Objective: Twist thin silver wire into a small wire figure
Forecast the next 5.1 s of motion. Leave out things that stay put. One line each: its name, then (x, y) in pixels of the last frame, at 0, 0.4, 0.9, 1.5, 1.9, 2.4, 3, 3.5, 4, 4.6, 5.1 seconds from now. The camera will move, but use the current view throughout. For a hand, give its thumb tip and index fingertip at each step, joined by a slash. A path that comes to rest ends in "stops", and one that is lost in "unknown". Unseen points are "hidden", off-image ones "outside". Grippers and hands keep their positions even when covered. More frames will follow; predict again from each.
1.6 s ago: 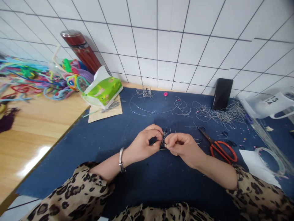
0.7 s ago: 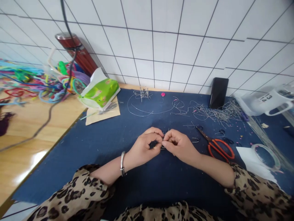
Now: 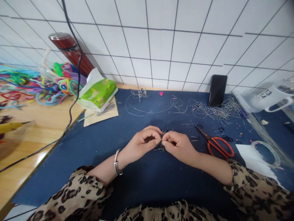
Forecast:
left hand: (158, 140)/(160, 142) (157, 139)/(158, 138) (158, 145)/(160, 139) (159, 140)/(159, 137) (158, 138)/(155, 133) (160, 140)/(157, 135) (158, 140)/(158, 136) (159, 141)/(160, 137) (160, 140)/(157, 133) (161, 142)/(160, 136) (160, 141)/(161, 137)

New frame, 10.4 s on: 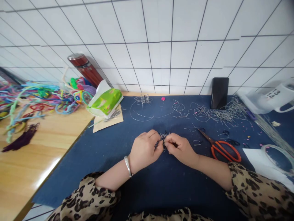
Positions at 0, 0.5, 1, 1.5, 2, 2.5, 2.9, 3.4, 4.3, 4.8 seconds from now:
left hand: (160, 142)/(159, 143) (159, 138)/(160, 137) (157, 138)/(157, 134) (157, 139)/(157, 138) (157, 139)/(157, 136) (158, 141)/(159, 138) (156, 146)/(159, 140) (159, 148)/(159, 144) (155, 146)/(160, 143) (155, 148)/(159, 142)
right hand: (167, 144)/(166, 147) (167, 148)/(166, 151) stops

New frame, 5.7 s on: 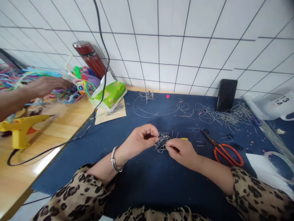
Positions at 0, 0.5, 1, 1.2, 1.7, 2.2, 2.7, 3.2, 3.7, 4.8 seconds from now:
left hand: (159, 139)/(158, 138) (164, 148)/(166, 150) (164, 146)/(166, 145) (163, 144)/(164, 143) (166, 142)/(165, 142) (163, 142)/(164, 143) (163, 144)/(165, 146) (164, 144)/(166, 143) (161, 146)/(162, 144) (161, 144)/(163, 144)
right hand: (170, 147)/(167, 150) (171, 147)/(168, 149) (171, 145)/(169, 147) (171, 144)/(169, 146) (171, 144)/(170, 148) (169, 145)/(169, 149) (170, 146)/(169, 149) (170, 145)/(168, 147) (171, 144)/(169, 145) (171, 142)/(170, 143)

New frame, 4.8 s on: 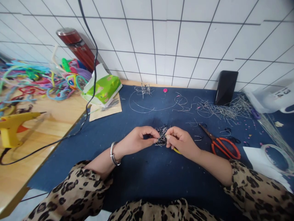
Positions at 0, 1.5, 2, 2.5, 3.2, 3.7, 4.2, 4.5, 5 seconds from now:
left hand: (157, 140)/(159, 139) (154, 141)/(156, 141) (157, 139)/(157, 136) (157, 139)/(156, 136) (159, 139)/(160, 138) (162, 137)/(164, 138) (162, 137)/(163, 137) (161, 134)/(164, 136) (162, 137)/(163, 137)

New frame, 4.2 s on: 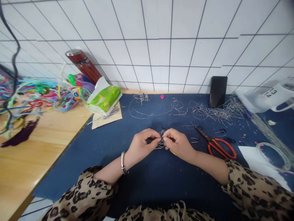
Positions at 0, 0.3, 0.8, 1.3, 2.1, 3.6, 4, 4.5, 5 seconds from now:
small silver wire figure: (161, 141) (160, 141) (160, 142) (160, 143) (158, 139) (155, 142) (156, 146) stops
left hand: (159, 139)/(160, 140) (158, 137)/(161, 139) (159, 140)/(161, 140) (159, 140)/(160, 141) (156, 142)/(157, 141) (152, 138)/(154, 138) (155, 141)/(156, 141) stops
right hand: (165, 139)/(164, 140) (165, 138)/(164, 140) (165, 140)/(164, 141) (165, 140)/(163, 140) (160, 140)/(159, 141) (160, 138)/(161, 140) (160, 141)/(158, 144) (158, 143)/(158, 147) (160, 141)/(160, 142)

